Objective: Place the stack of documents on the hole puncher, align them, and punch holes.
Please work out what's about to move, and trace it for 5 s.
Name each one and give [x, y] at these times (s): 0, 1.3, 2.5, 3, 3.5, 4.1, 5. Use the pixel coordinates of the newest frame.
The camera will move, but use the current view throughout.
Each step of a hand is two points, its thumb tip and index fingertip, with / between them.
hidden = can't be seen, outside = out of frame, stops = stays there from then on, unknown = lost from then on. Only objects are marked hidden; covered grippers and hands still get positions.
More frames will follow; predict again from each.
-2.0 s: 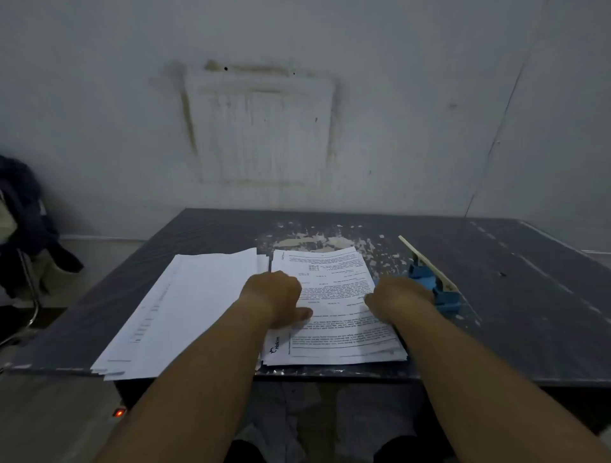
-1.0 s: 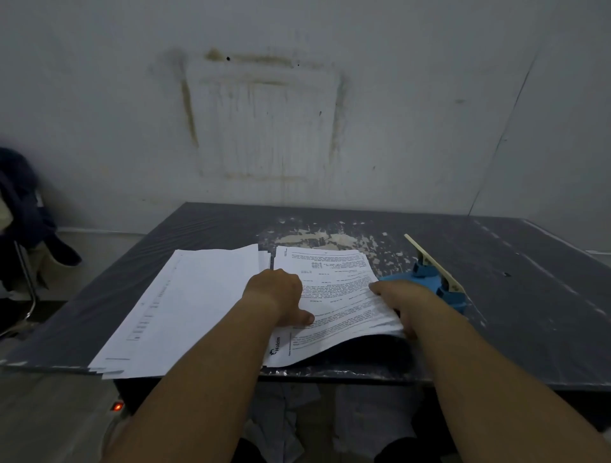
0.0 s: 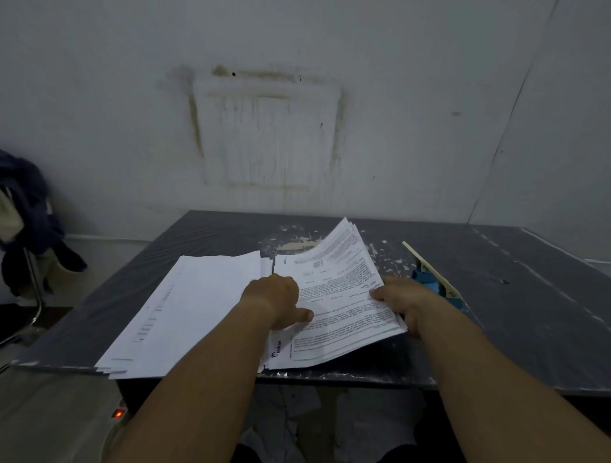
stack of printed documents: [333, 298] [337, 235] [344, 287] [372, 305] [378, 302] [372, 300] [384, 304]
left hand: [313, 311]/[289, 299] [303, 241]/[299, 228] [310, 271]/[315, 271] [340, 291]/[340, 289] [350, 288]/[349, 285] [348, 288]/[353, 284] [358, 297]/[365, 289]
right hand: [374, 297]/[362, 290] [372, 245]/[374, 233] [385, 276]/[386, 278] [427, 302]/[410, 301] [411, 293]/[410, 289] [388, 291]/[398, 282] [420, 302]/[418, 307]

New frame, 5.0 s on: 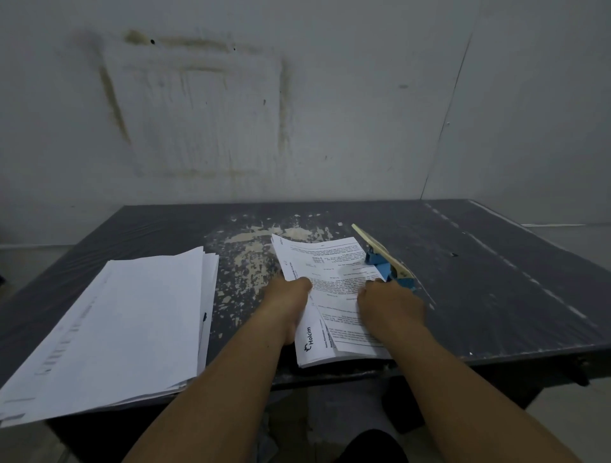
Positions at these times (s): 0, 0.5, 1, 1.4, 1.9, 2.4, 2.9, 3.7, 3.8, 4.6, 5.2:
stack of printed documents: [336, 292] [342, 292] [348, 289] [347, 291] [347, 293] [345, 295] [345, 296] [344, 297] [343, 294] [334, 296] [340, 293]
right hand: [372, 286]/[372, 291] [378, 273]/[384, 293] [377, 204]/[375, 210] [357, 213]/[355, 223] [349, 222]/[346, 225] [343, 231]/[338, 230] [345, 239]/[340, 232] [344, 238]/[343, 250] [343, 238]/[342, 250] [340, 263]/[347, 258] [343, 251]/[347, 247]

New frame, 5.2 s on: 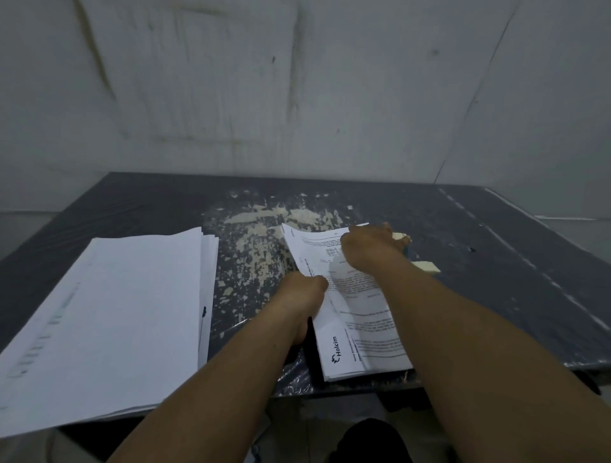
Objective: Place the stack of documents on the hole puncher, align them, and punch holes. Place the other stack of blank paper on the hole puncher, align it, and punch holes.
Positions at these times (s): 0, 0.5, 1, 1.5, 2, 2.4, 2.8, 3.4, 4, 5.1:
stack of printed documents: [355, 291] [362, 290] [353, 288] [338, 288] [282, 269] [239, 198] [235, 202] [249, 153] [260, 179] [275, 212]
blue hole puncher with cream lever: [414, 261] [406, 262] [399, 265] [384, 264] [372, 265] stops
left hand: [324, 285]/[333, 273] [325, 285]/[335, 274] [313, 282]/[320, 274] [293, 282]/[304, 273] [240, 253]/[246, 247] [189, 201]/[203, 195] [193, 228]/[195, 212] [208, 210]/[200, 197] [212, 211]/[215, 206] [242, 217]/[236, 208]
right hand: [358, 243]/[361, 236] [394, 214]/[394, 251] [380, 217]/[380, 251] [385, 213]/[379, 247] [384, 174]/[378, 198] [283, 191]/[318, 156] [287, 230]/[279, 224] [300, 206]/[294, 207] [302, 223]/[295, 224] [318, 221]/[313, 222]

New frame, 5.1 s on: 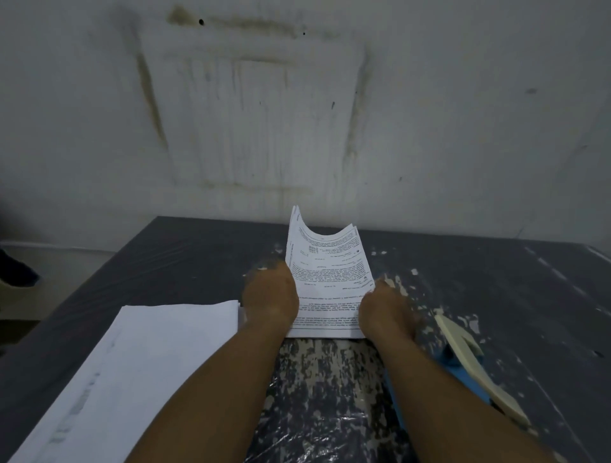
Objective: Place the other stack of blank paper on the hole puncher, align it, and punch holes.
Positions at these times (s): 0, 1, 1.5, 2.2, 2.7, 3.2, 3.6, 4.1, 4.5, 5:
stack of blank white paper: [143, 377] [194, 383] [200, 382] [205, 379] [208, 377] [211, 359] [230, 269] [279, 284] [291, 286] [297, 281]
left hand: [288, 284]/[281, 272] [156, 358]/[81, 342] [150, 391]/[72, 392] unknown
right hand: [380, 296]/[371, 294] [257, 375]/[273, 368] [217, 386]/[242, 380] unknown

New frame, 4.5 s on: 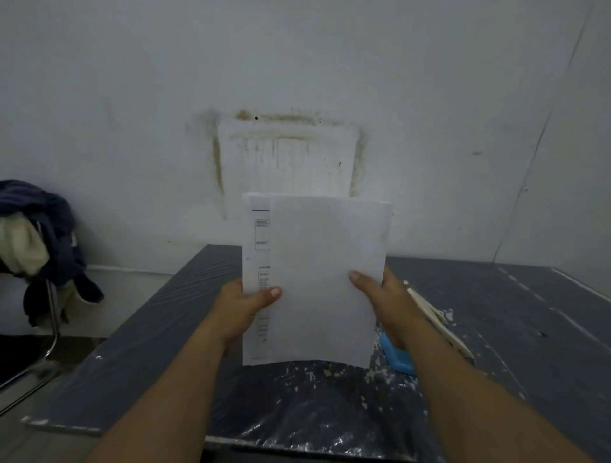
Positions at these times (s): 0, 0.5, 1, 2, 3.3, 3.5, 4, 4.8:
stack of blank white paper: [313, 282] [318, 278] [322, 287] [366, 360] [372, 361] [373, 361] [385, 360] [386, 357]
left hand: [279, 292]/[278, 285] [284, 296]/[285, 290] [289, 308]/[292, 305] [332, 352]/[334, 350] [337, 357]/[338, 352] [340, 356]/[342, 349] [351, 355]/[352, 346] [352, 358]/[349, 351]
right hand: [349, 272]/[351, 260] [364, 272]/[358, 271] [388, 284]/[373, 285] [426, 362]/[424, 374] [435, 364]/[432, 353] [433, 366]/[435, 362] [442, 363]/[444, 357] [457, 377]/[450, 379]

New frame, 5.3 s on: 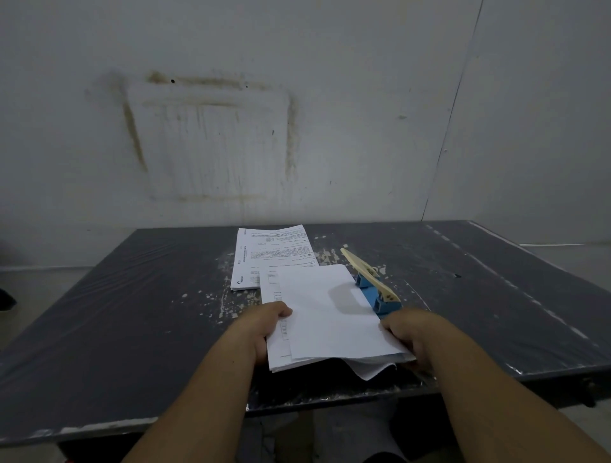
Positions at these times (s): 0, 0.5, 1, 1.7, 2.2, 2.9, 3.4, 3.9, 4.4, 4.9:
stack of blank white paper: [325, 312] [322, 316] [319, 311] [322, 319] [325, 315] [329, 314] [322, 318] [325, 321] [337, 319] [339, 315]
left hand: [289, 317]/[289, 311] [291, 321]/[291, 317] [292, 318]/[284, 313] [289, 307]/[288, 299] [291, 303]/[290, 293] [298, 303]/[297, 291] [294, 308]/[299, 291] [294, 306]/[301, 292] [301, 305]/[305, 293] [300, 301]/[304, 287]
right hand: [384, 328]/[387, 330] [378, 330]/[377, 341] [374, 331]/[385, 337] [376, 317]/[380, 320] [377, 311]/[369, 306] [383, 321]/[380, 310] [345, 307]/[351, 293] [345, 307]/[351, 292] [339, 296]/[338, 306] [347, 228]/[345, 229]

